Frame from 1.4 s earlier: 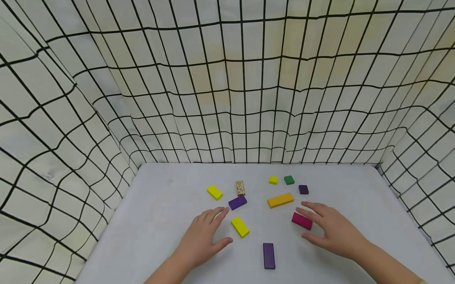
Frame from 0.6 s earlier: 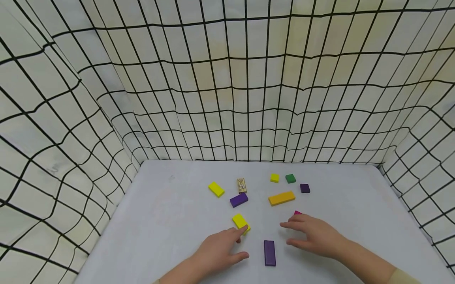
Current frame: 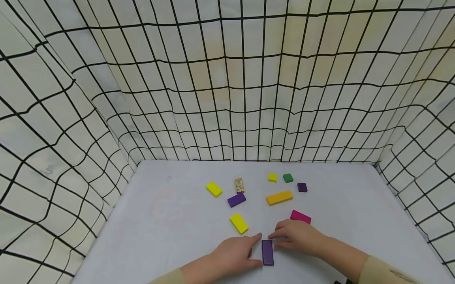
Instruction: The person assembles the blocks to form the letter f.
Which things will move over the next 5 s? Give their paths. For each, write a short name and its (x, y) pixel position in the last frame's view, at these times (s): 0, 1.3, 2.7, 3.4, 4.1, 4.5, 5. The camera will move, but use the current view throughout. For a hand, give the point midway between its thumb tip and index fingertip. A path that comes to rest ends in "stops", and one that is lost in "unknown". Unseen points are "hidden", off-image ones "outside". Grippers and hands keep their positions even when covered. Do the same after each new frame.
long purple block: (267, 252) (262, 245) stops
magenta block: (301, 217) (301, 217) hidden (300, 218) (299, 219) (297, 218) (284, 216)
right hand: (262, 243) (255, 237) (266, 223) (287, 215) (285, 215) (283, 215) (272, 213)

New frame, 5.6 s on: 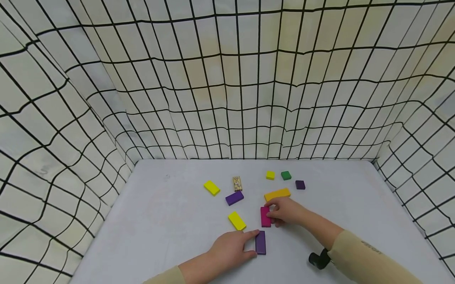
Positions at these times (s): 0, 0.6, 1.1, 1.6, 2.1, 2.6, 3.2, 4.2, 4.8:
right hand: (256, 212) (250, 215) (250, 215) (249, 215) (249, 215) (249, 215) (249, 215) (254, 208) (272, 190)

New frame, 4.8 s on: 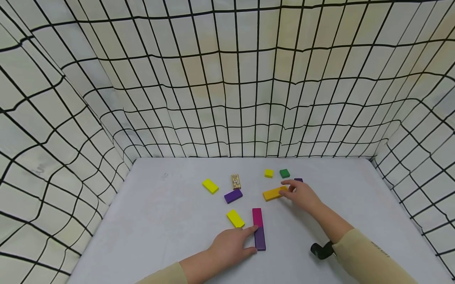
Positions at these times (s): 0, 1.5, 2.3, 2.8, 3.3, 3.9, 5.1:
long orange block: (275, 193) (270, 192) (258, 193) (255, 195) stops
right hand: (271, 189) (263, 187) (249, 187) (246, 190) stops

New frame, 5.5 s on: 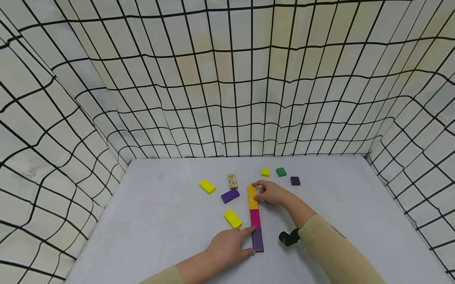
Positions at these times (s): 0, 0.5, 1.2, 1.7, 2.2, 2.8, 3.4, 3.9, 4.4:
right hand: (243, 191) (243, 191) (244, 192) (244, 192) (244, 191) (244, 192) (244, 190) (243, 188) (234, 188)

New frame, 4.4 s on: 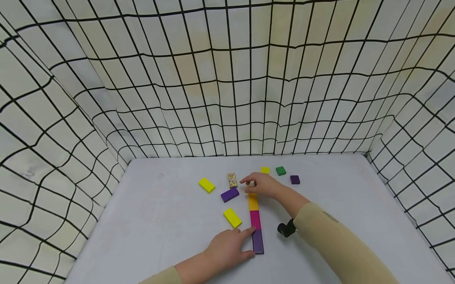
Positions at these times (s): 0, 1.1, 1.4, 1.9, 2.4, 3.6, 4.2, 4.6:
short purple block: (230, 195) (231, 196) (231, 195) (234, 190) (253, 186) (264, 190) stops
right hand: (233, 187) (225, 194) (224, 195) (227, 190) (245, 187) (257, 190) stops

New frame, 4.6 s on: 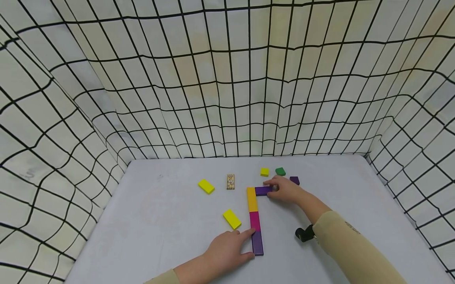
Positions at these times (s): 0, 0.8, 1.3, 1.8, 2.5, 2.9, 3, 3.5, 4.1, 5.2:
yellow rectangular block: (232, 219) (232, 219) (232, 219) (232, 219) (232, 219) (233, 221) (233, 220) (233, 208) (235, 201) (239, 191)
left hand: (247, 244) (247, 244) (246, 243) (236, 228) (221, 217) (222, 216) (222, 216) (223, 207) (223, 200) (228, 192)

